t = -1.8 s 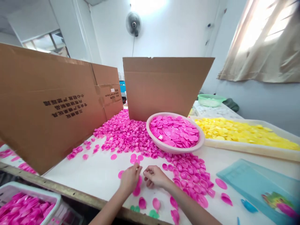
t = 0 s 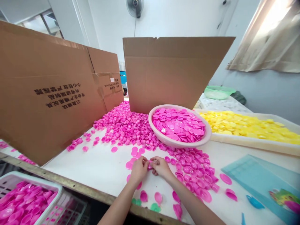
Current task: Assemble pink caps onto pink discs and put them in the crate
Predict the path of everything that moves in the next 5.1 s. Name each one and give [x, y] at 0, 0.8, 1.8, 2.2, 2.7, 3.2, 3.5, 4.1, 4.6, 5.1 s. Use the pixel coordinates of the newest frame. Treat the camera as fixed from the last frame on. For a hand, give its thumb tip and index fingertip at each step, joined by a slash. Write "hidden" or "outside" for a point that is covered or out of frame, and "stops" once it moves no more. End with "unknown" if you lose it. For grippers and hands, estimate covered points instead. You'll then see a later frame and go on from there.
pink disc: [150, 164] [152, 177] hidden hidden hidden hidden hidden hidden hidden hidden
pink cap: [150, 168] [151, 178] hidden hidden hidden hidden hidden hidden hidden hidden
pink disc: [134, 161] [134, 161] [134, 161] [133, 158] [129, 158] [151, 162] [152, 165] [152, 164] [153, 175] [154, 175]
pink cap: hidden hidden hidden [165, 160] [151, 167] [151, 167] [152, 170] [152, 169] [153, 176] [153, 176]
left hand: [148, 162]/[148, 163] [151, 155]/[152, 154] [54, 170]/[34, 170] [134, 159]/[131, 157] [132, 157]/[132, 158] [150, 160]/[149, 161] [150, 164]/[150, 165] [151, 164]/[151, 167] [154, 156]/[152, 158] [151, 157]/[152, 156]
right hand: [150, 162]/[151, 161] [150, 174]/[150, 169] [163, 160]/[160, 155] [168, 161]/[164, 156] [154, 170]/[150, 166] [153, 163]/[151, 159] [153, 166]/[153, 164] [153, 164]/[153, 165] [152, 172]/[153, 171] [153, 172]/[153, 171]

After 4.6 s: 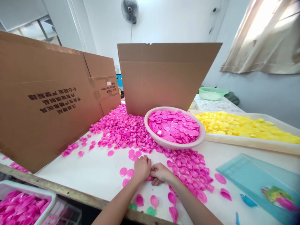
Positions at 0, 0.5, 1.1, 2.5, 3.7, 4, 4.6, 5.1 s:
pink disc: [150, 177] [150, 177] [135, 177] hidden hidden hidden hidden hidden
pink disc: [123, 172] [123, 172] [123, 172] [148, 163] [151, 178] [150, 180] [144, 165] [147, 166]
pink cap: hidden hidden hidden [149, 167] [150, 179] [150, 180] [145, 169] [150, 169]
left hand: [150, 158]/[148, 160] [147, 159]/[148, 158] [139, 169]/[141, 174] [147, 162]/[147, 161] [148, 157]/[150, 156] [148, 157]/[150, 156] [139, 156]/[145, 164] [141, 156]/[145, 169]
right hand: [148, 174]/[149, 173] [149, 174]/[150, 173] [142, 172]/[140, 175] [152, 162]/[149, 158] [151, 173]/[152, 172] [151, 173]/[152, 173] [148, 169]/[148, 169] [148, 172]/[145, 168]

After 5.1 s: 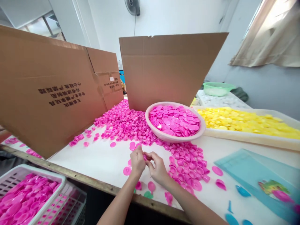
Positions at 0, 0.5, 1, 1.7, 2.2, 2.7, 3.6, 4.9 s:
pink disc: [130, 162] [130, 162] [133, 161] [151, 154] [151, 161] [150, 169] hidden hidden
pink cap: hidden hidden [153, 158] [150, 162] [150, 165] [149, 170] hidden hidden
pink disc: hidden [135, 150] [135, 150] [135, 150] [135, 150] [135, 150] [135, 150] [150, 152]
right hand: [146, 161]/[143, 157] [167, 157]/[168, 153] [156, 160]/[153, 155] [152, 153]/[152, 150] [150, 162]/[151, 163] [148, 168]/[147, 164] [155, 154]/[155, 153] [150, 153]/[149, 150]

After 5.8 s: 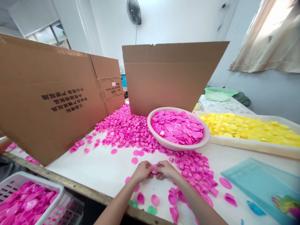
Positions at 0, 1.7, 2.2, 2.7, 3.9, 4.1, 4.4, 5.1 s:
pink disc: [135, 161] [135, 161] [130, 160] [131, 165] [154, 164] [153, 165] [154, 168] [147, 177]
pink cap: hidden hidden hidden [156, 168] [155, 168] [155, 170] [157, 173] [149, 183]
right hand: [155, 168]/[155, 168] [166, 161]/[165, 156] unknown

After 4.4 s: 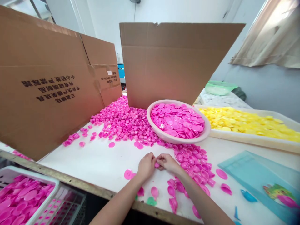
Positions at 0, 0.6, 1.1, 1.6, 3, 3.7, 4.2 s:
pink disc: [156, 163] [149, 174] [149, 172] hidden hidden hidden hidden
pink cap: [157, 166] [149, 176] [148, 173] hidden hidden hidden hidden
pink disc: [137, 144] [137, 144] [137, 144] [137, 144] [136, 151] [153, 160] [151, 163]
left hand: [154, 158]/[154, 161] [149, 154]/[149, 153] [149, 151]/[150, 157] [45, 165]/[33, 170] [137, 151]/[137, 150] [150, 159]/[150, 157] [150, 158]/[150, 161]
right hand: [156, 160]/[157, 161] [150, 169]/[150, 168] [147, 166]/[150, 166] [167, 150]/[166, 147] [155, 165]/[155, 162] [153, 160]/[153, 157] [151, 163]/[153, 161]

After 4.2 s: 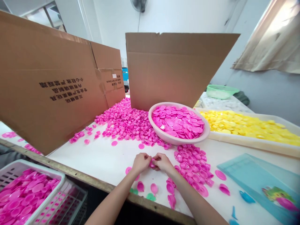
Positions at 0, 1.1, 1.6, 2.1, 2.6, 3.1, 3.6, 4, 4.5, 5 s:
pink disc: [114, 143] [114, 143] [114, 143] [117, 144] [128, 153] [126, 153] [147, 155] [149, 158] [151, 169] [152, 169]
pink cap: hidden hidden hidden [163, 151] [150, 161] [149, 161] [150, 162] [150, 162] [151, 170] [152, 170]
left hand: [151, 157]/[151, 160] [153, 151]/[153, 154] [47, 160]/[40, 160] [119, 146]/[119, 143] [126, 156]/[128, 151] [124, 157]/[127, 149] [146, 155]/[147, 152] [149, 159]/[150, 156] [149, 154]/[148, 151] [152, 159]/[148, 153]
right hand: [151, 161]/[154, 160] [151, 162]/[153, 161] [165, 150]/[162, 142] [163, 153]/[160, 149] [149, 163]/[148, 159] [149, 163]/[149, 159] [154, 154]/[152, 150] unknown

